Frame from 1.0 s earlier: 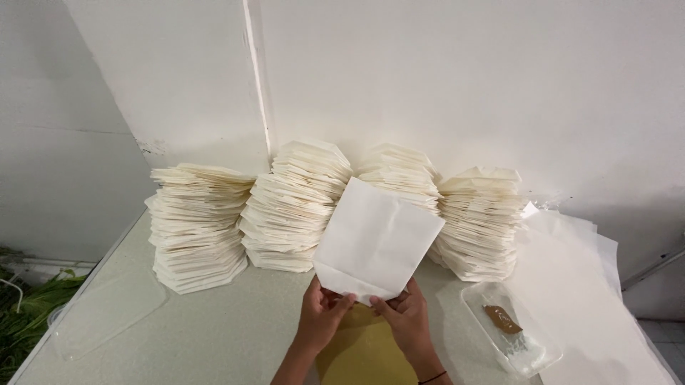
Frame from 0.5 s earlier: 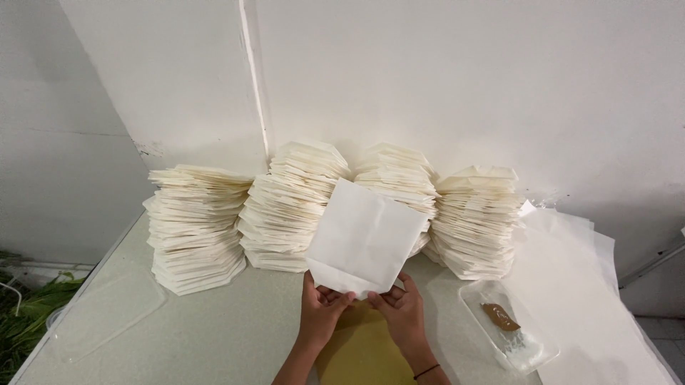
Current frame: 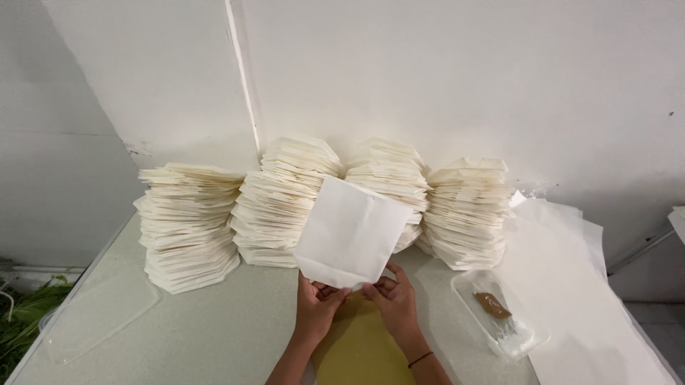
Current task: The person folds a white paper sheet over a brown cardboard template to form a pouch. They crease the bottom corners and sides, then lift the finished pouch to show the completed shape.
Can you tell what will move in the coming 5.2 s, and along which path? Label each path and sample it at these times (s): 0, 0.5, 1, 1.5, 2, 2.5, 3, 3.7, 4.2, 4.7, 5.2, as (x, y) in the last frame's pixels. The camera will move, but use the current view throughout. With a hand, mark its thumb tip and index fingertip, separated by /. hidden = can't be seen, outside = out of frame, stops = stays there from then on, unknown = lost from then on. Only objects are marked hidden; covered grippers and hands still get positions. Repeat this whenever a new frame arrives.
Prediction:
white paper pouch: (351, 233) (350, 228) (345, 228) (347, 223) (349, 224) (344, 223) (343, 215) (345, 215) (350, 223) (356, 221) (348, 211)
left hand: (351, 289)/(322, 258) (352, 286)/(321, 256) (353, 284)/(321, 257) (353, 283)/(319, 250) (355, 287)/(333, 261) (355, 285)/(348, 274) (354, 274)/(353, 277) (357, 277)/(353, 263) (354, 287)/(351, 263) (358, 276)/(344, 252) (364, 260)/(335, 230)
right hand: (364, 285)/(380, 262) (365, 280)/(381, 260) (366, 283)/(383, 258) (368, 280)/(387, 255) (364, 282)/(389, 253) (364, 282)/(386, 251) (362, 276)/(386, 245) (361, 275)/(386, 241) (380, 261)/(398, 245) (394, 252)/(414, 236) (386, 240)/(402, 222)

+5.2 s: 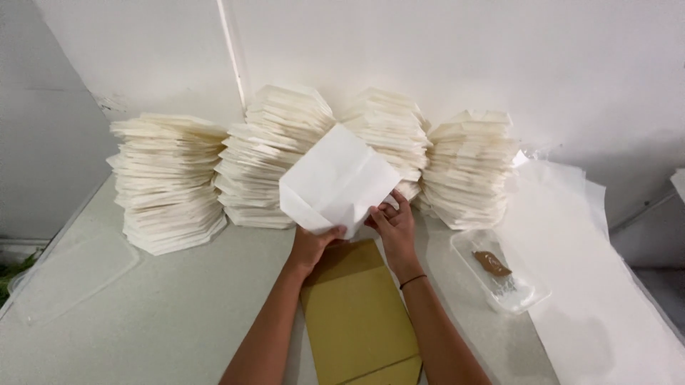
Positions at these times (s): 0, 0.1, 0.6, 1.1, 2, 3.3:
white paper pouch: (337, 181) (339, 182) (341, 182) (344, 181) (344, 175) (331, 167)
left hand: (353, 228)/(325, 200) (350, 231)/(327, 201) (353, 226)/(327, 196) (348, 233)/(332, 209) (360, 234)/(348, 210) (341, 221)/(325, 202)
right hand: (375, 208)/(391, 191) (374, 211)/(393, 194) (378, 206)/(397, 190) (381, 210)/(398, 194) (380, 201)/(393, 191) (361, 215)/(385, 188)

